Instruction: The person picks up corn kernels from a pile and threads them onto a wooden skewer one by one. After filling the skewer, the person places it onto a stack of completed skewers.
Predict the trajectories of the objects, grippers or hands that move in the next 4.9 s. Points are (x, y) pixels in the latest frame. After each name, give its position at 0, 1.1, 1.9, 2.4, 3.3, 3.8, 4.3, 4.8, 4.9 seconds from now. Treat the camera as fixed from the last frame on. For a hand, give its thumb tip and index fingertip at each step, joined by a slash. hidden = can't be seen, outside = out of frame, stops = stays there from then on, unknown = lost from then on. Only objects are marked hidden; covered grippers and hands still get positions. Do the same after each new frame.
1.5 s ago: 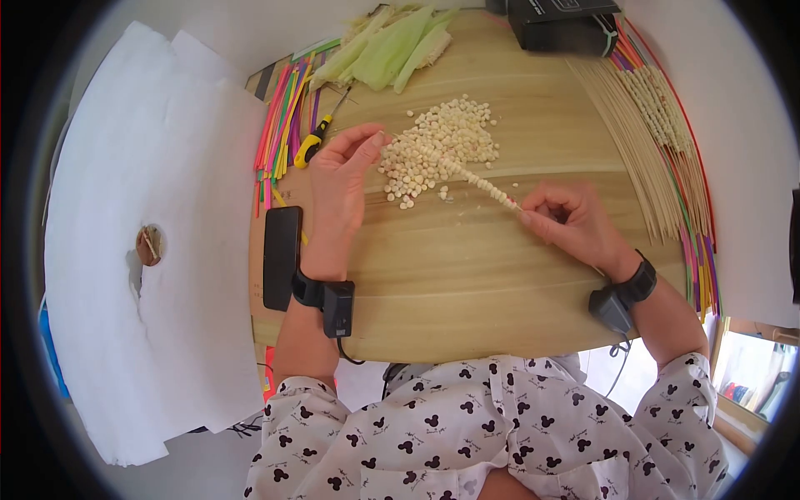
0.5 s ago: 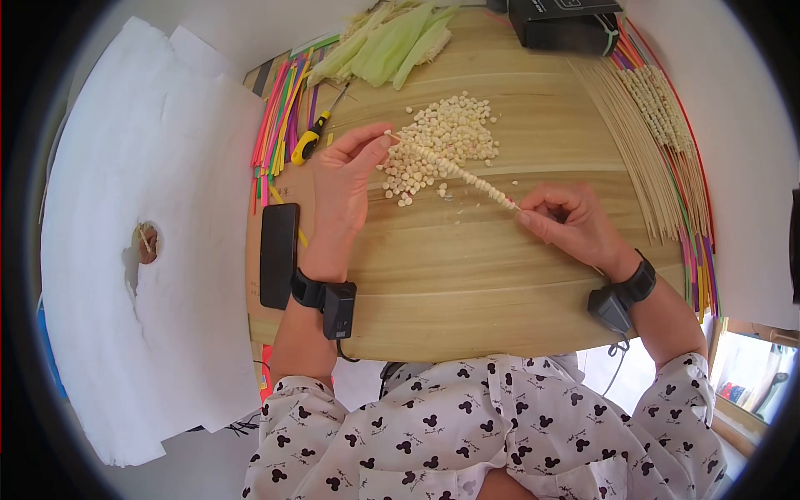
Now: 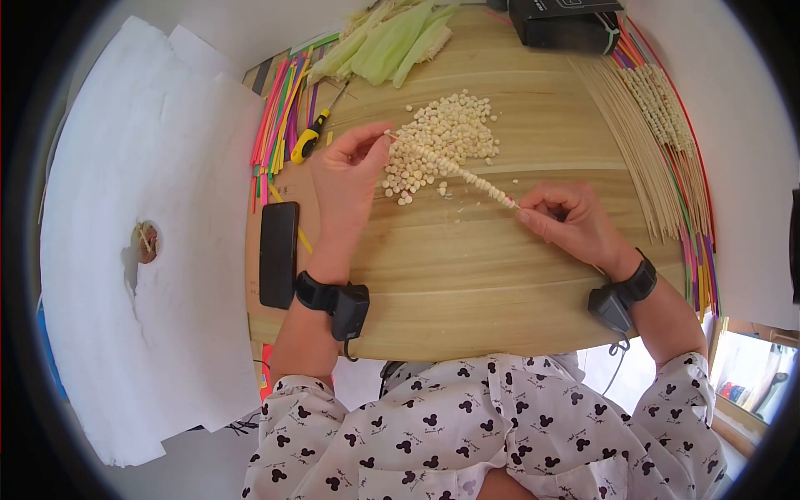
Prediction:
wooden skewer with corn kernels: (486, 186) (489, 180) (487, 187) (488, 188) (488, 184) (489, 185) (506, 171) (513, 172) (514, 173)
pale corn kernel: (388, 132) (391, 121) (381, 130) (393, 137) (398, 131) (404, 133) hidden hidden hidden
left hand: (388, 140)/(390, 125) (376, 133)/(383, 117) (367, 132)/(383, 125) (377, 136)/(390, 132) (394, 142)/(390, 125) (396, 145)/(395, 128) (406, 145)/(407, 134) (437, 194)/(439, 183) (438, 195)/(439, 185)
right hand: (524, 218)/(526, 221) (529, 210)/(529, 218) (529, 218)/(528, 221) (527, 218)/(528, 221) (528, 215)/(529, 218) (528, 217)/(528, 220) (531, 200)/(531, 206) stops

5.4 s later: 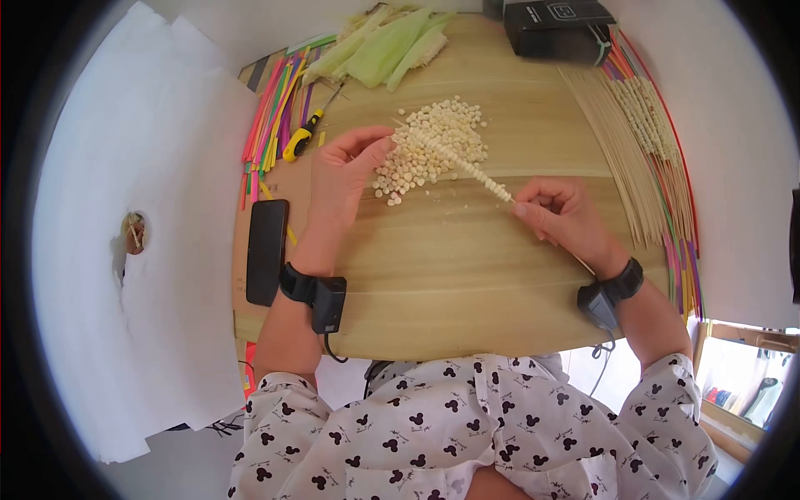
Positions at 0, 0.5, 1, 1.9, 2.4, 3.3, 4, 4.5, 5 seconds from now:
wooden skewer with corn kernels: (488, 181) (475, 189) (474, 190) (472, 191) (475, 189) (494, 179) (493, 181) (476, 188) (476, 188)
pale corn kernel: hidden hidden hidden hidden hidden (434, 176) (425, 165) (383, 131) (383, 132)
left hand: (392, 147)/(394, 136) (382, 141)/(382, 123) (384, 144)/(384, 128) (383, 150)/(384, 133) (388, 153)/(390, 130) (425, 184)/(426, 172) (423, 173)/(420, 167) (379, 136)/(380, 124) (383, 139)/(382, 125)

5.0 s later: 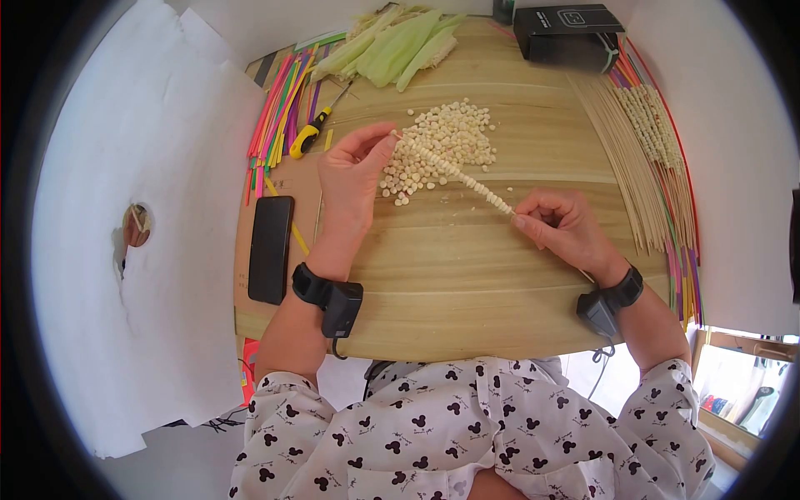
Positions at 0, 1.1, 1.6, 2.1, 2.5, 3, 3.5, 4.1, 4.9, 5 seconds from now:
wooden skewer with corn kernels: (485, 191) (483, 193) (484, 194) (487, 188) (514, 174) (508, 175) (489, 186) (488, 188) stops
pale corn kernel: (394, 132) (396, 135) (403, 136) (412, 136) hidden hidden hidden hidden hidden hidden
pale corn kernel: hidden hidden hidden hidden (465, 177) (428, 150) (390, 125) (388, 126) (391, 132) (391, 132)
left hand: (394, 139)/(393, 125) (390, 144)/(389, 132) (393, 146)/(396, 135) (408, 149)/(408, 131) (454, 177)/(461, 166) (451, 186)/(455, 178) (383, 132)/(384, 119) (387, 136)/(385, 118) (390, 139)/(387, 126) (389, 139)/(386, 126)

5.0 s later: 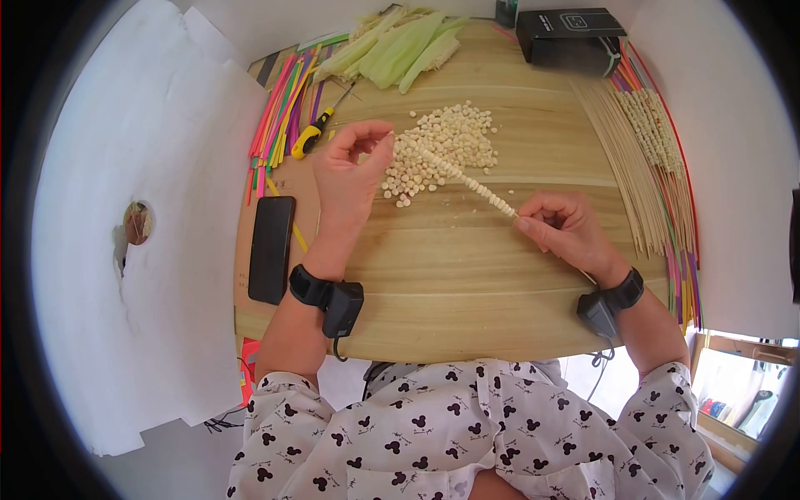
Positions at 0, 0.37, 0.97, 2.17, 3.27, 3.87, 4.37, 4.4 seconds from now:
wooden skewer with corn kernels: (488, 195) (487, 195) (487, 196) (487, 193) (511, 186) (491, 191) stops
pale corn kernel: hidden hidden hidden hidden (452, 182) (393, 136) stops
left hand: (391, 141)/(388, 127) (390, 141)/(388, 127) (392, 143)/(389, 127) (401, 149)/(402, 133) (446, 187)/(445, 175) (385, 134)/(391, 132) stops

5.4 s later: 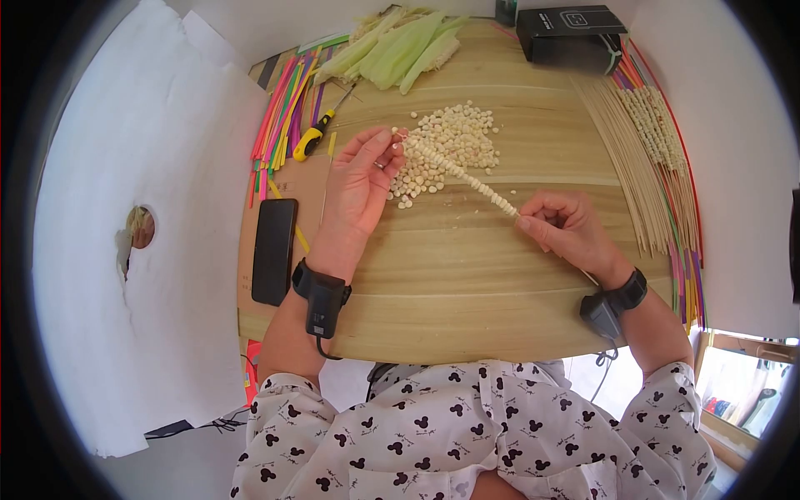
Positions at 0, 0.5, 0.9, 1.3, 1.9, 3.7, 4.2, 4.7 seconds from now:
wooden skewer with corn kernels: (489, 192) (488, 194) (487, 193) (486, 194) (487, 194) (509, 180) (506, 183) (502, 186)
pale corn kernel: (395, 130) (396, 129) (396, 129) (394, 132) (399, 132) (426, 106) (420, 111) (415, 117)
pale corn kernel: hidden hidden hidden hidden hidden hidden (425, 187) (402, 143)
left hand: (380, 137)/(387, 129) (382, 138)/(387, 129) (383, 139)/(389, 130) (379, 137)/(385, 131) (389, 140)/(385, 126) (424, 187)/(427, 178) (417, 191)/(418, 184) (399, 152)/(401, 149)

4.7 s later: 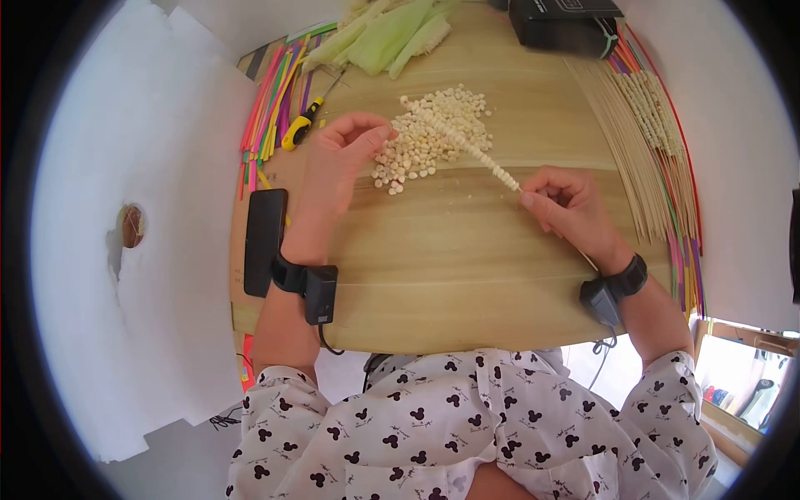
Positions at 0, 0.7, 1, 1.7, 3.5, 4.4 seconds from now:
wooden skewer with corn kernels: (495, 169) (483, 177) (483, 177) (483, 177) (481, 179) (555, 118)
pale corn kernel: (391, 127) (380, 114) (381, 115) (382, 117) (391, 117) hidden
left hand: (388, 137)/(391, 134) (376, 122)/(377, 106) (378, 123)/(379, 107) (381, 127)/(378, 110) (381, 133)/(381, 114) (356, 119)/(354, 100)

